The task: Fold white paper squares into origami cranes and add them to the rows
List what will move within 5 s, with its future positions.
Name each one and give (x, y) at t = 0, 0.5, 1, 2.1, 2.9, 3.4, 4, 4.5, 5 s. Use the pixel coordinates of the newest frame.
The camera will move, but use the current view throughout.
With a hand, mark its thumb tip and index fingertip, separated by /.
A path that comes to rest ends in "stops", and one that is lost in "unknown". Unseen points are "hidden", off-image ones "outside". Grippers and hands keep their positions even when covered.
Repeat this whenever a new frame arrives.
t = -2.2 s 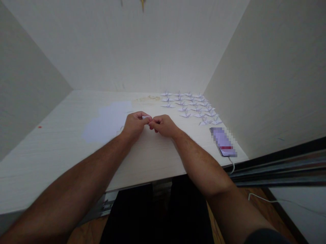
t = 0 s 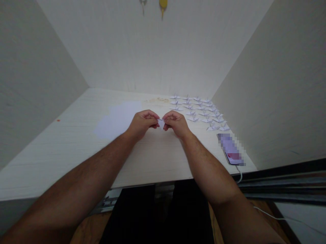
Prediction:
right hand: (163, 120)/(164, 119) (161, 119)/(163, 118) (161, 119)/(163, 120) (161, 122)/(164, 125) (161, 120)/(163, 124) (160, 123)/(163, 128) (161, 121)/(163, 123) (165, 116)/(166, 119) (163, 120)/(162, 118)

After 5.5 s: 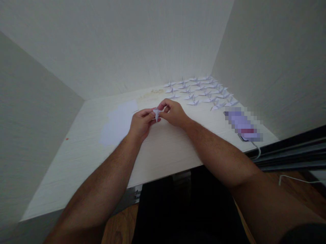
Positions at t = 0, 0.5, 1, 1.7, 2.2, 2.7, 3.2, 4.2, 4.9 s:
right hand: (159, 114)/(160, 110) (159, 115)/(159, 112) (157, 118)/(157, 110) (155, 117)/(159, 111) (162, 111)/(161, 108) (161, 112)/(159, 111) (163, 111)/(161, 111) (161, 111)/(162, 110) (164, 108)/(164, 107)

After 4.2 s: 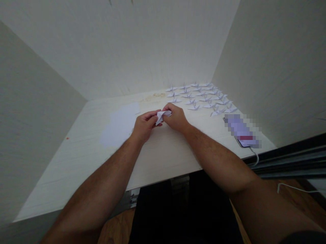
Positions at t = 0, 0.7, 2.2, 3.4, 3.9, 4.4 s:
folded white origami paper: (161, 117) (162, 115) (155, 114) (152, 117) stops
left hand: (160, 117)/(161, 111) (162, 117)/(162, 111) (157, 117)/(158, 112) (155, 117)/(154, 115) stops
right hand: (163, 115)/(164, 114) (166, 112)/(165, 111) (159, 114)/(159, 112) (157, 117)/(159, 119) (158, 118)/(160, 120) (158, 119)/(161, 121)

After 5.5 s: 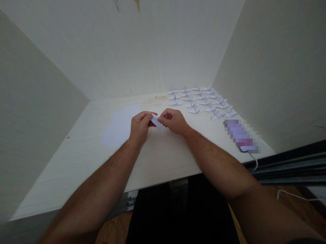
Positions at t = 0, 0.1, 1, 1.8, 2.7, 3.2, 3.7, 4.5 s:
left hand: (153, 115)/(156, 116) (153, 115)/(155, 116) (155, 116)/(155, 116) (158, 118)/(157, 119) (151, 111)/(155, 115) (160, 118)/(159, 113) stops
right hand: (158, 119)/(161, 120) (158, 119)/(162, 120) (158, 120)/(162, 121) (156, 119)/(159, 122) (161, 115)/(164, 117) stops

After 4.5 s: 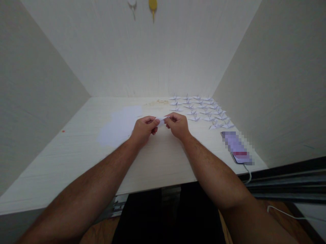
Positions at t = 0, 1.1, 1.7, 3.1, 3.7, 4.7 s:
right hand: (164, 118)/(164, 120) (167, 118)/(166, 118) (167, 119)/(167, 119) (162, 121)/(164, 123) (162, 121)/(165, 123) (164, 118)/(165, 111)

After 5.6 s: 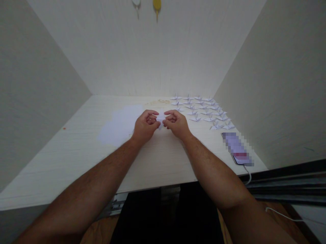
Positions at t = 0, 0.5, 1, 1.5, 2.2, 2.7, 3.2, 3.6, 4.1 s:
left hand: (161, 123)/(157, 114) (163, 124)/(161, 119) (162, 124)/(161, 121) (161, 123)/(157, 121) (160, 120)/(155, 115) (161, 122)/(156, 116) stops
right hand: (162, 121)/(165, 115) (162, 123)/(166, 121) (164, 123)/(165, 121) (163, 123)/(164, 122) (162, 121)/(165, 120) (162, 123)/(165, 122) (160, 123)/(165, 125) (161, 123)/(166, 124) (161, 120)/(167, 120)

